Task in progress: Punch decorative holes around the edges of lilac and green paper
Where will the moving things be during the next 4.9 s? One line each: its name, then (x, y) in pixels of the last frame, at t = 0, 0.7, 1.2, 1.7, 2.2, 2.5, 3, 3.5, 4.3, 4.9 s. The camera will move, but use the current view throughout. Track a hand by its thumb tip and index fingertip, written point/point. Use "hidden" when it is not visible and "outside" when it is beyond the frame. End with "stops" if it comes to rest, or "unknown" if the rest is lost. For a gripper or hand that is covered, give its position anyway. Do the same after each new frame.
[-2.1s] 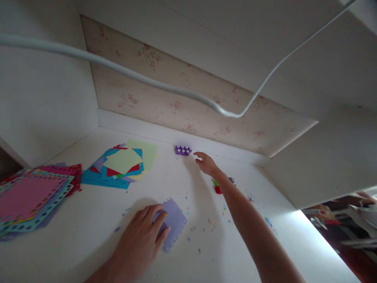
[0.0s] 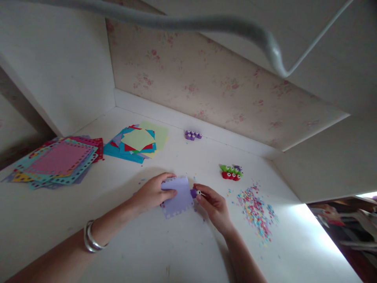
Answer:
purple craft punch: (195, 193) (189, 201) (186, 202) (185, 203) (183, 203) (183, 204) (184, 205) (189, 209) (232, 171) (233, 166)
left hand: (176, 193)/(176, 178) (176, 192)/(175, 174) (174, 188)/(177, 177) (174, 198)/(177, 189) stops
right hand: (198, 196)/(195, 188) (191, 205)/(188, 198) (191, 195)/(185, 195) (187, 198)/(184, 203) (186, 198)/(181, 198) (187, 198)/(181, 199) (185, 199)/(180, 196) (193, 202)/(187, 200) (235, 174)/(233, 169) (237, 165)/(231, 164)

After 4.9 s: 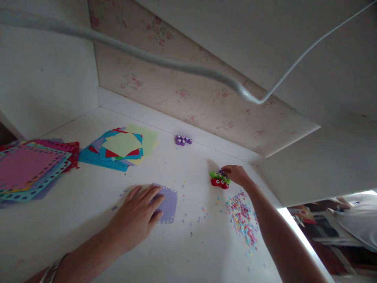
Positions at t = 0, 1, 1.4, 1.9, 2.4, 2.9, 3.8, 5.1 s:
lilac paper square: (167, 204) (163, 203) (163, 197) (165, 199) (165, 200) (165, 204) (166, 207) (166, 207)
purple craft punch: (182, 142) (185, 151) (186, 188) (183, 199) (181, 202) (175, 209) (171, 215) (188, 220)
left hand: (160, 211)/(165, 200) (157, 208)/(160, 187) (161, 200)/(159, 183) (164, 201)/(168, 196) (162, 202)/(166, 198) (162, 207)/(162, 199) (162, 217)/(167, 202) (162, 218)/(168, 203)
right hand: (226, 172)/(220, 171) (184, 151)/(182, 151) (188, 189)/(188, 183) (186, 204)/(186, 196) (183, 206)/(183, 198) (177, 209)/(175, 205) (174, 209)/(171, 214) (192, 212)/(187, 211)

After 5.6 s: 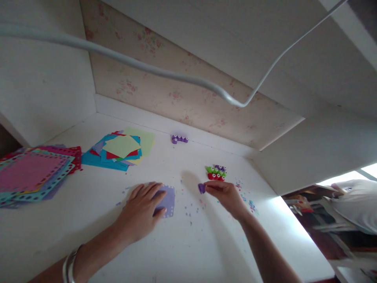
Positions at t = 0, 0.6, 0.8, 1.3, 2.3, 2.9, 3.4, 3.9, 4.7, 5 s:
purple craft punch: (202, 188) (216, 166) stops
purple craft punch: (174, 141) (174, 141) (174, 141) (174, 141) (181, 165) (181, 190) (180, 192) (180, 193) (173, 200) (173, 203)
left hand: (162, 208)/(167, 195) (162, 207)/(167, 194) (162, 208)/(167, 194) (160, 202)/(163, 189) (159, 195)/(159, 196) (162, 197)/(161, 198) (162, 197)/(162, 198) (163, 199)/(163, 196) (162, 198)/(160, 183) (161, 198)/(163, 184)
right hand: (207, 187)/(204, 184) (216, 165)/(214, 165) (216, 162)/(214, 162) (178, 147)/(177, 140) (182, 165)/(181, 162) (184, 191)/(182, 184) (184, 195)/(180, 187) (184, 197)/(178, 190) (176, 205)/(171, 198) (178, 197)/(174, 195)

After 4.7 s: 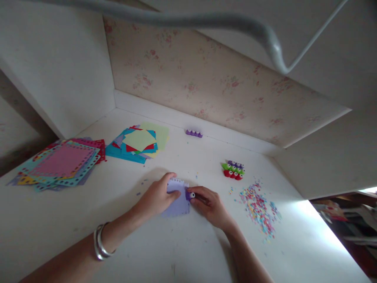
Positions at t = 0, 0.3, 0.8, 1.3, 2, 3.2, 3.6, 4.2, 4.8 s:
purple craft punch: (190, 195) (189, 198) (186, 200) (186, 201) (185, 202) (191, 206) (188, 205) (187, 206) (190, 199)
left hand: (178, 192)/(176, 177) (177, 192)/(180, 178) (179, 198)/(182, 190) (179, 198)/(182, 190) (179, 198)/(182, 189) (178, 198)/(182, 189) (178, 198)/(182, 190) (178, 198)/(182, 191) (179, 188)/(180, 180)
right hand: (193, 200)/(188, 192) (195, 192)/(190, 190) (190, 194)/(188, 200) (190, 195)/(187, 200) (189, 197)/(184, 201) (189, 195)/(190, 206) (187, 198)/(189, 208) (188, 196)/(187, 204) (191, 201)/(190, 190)

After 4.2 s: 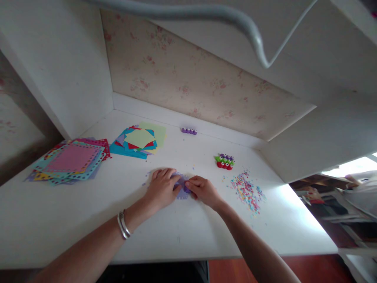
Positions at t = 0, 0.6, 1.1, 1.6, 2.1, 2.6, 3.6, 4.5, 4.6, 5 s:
lilac paper square: (181, 186) (181, 179) (183, 177) (190, 167) (186, 170) (188, 167) (189, 165) (187, 166) (188, 166) (192, 165)
purple craft punch: (188, 188) (190, 183) (191, 183) (197, 181) (192, 180) (188, 180) (190, 179) stops
left hand: (179, 185)/(182, 179) (179, 176)/(180, 170) (181, 179)/(182, 173) (177, 169)/(177, 172) (193, 194)/(194, 181) (192, 182)/(193, 177) (191, 178)/(192, 175) (186, 176)/(186, 178) (186, 176)/(186, 178) (189, 177)/(190, 180)
right hand: (188, 182)/(187, 189) (190, 185)/(189, 177) (191, 185)/(192, 177) (199, 178)/(195, 175) (192, 185)/(193, 177) stops

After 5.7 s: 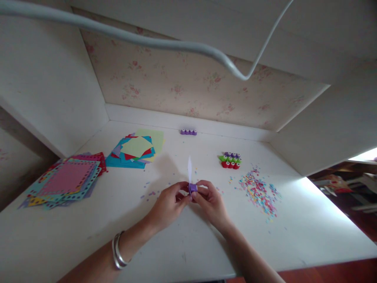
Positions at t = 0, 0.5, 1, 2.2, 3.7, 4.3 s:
lilac paper square: (190, 173) (193, 176) (184, 170) (184, 170) (184, 170) (179, 184)
purple craft punch: (193, 188) (195, 189) (195, 187) (229, 149) hidden (218, 152)
purple craft punch: (195, 133) (195, 133) (195, 133) (195, 133) (194, 132) (193, 172)
left hand: (191, 196)/(193, 186) (191, 197)/(195, 190) (193, 198)/(190, 181) (184, 198)/(189, 190) (176, 184)/(181, 178) (177, 192)/(182, 181)
right hand: (194, 194)/(196, 187) (195, 195)/(199, 191) (194, 193)/(194, 184) (232, 150)/(228, 147) (194, 136)/(194, 135) (199, 176)/(196, 174)

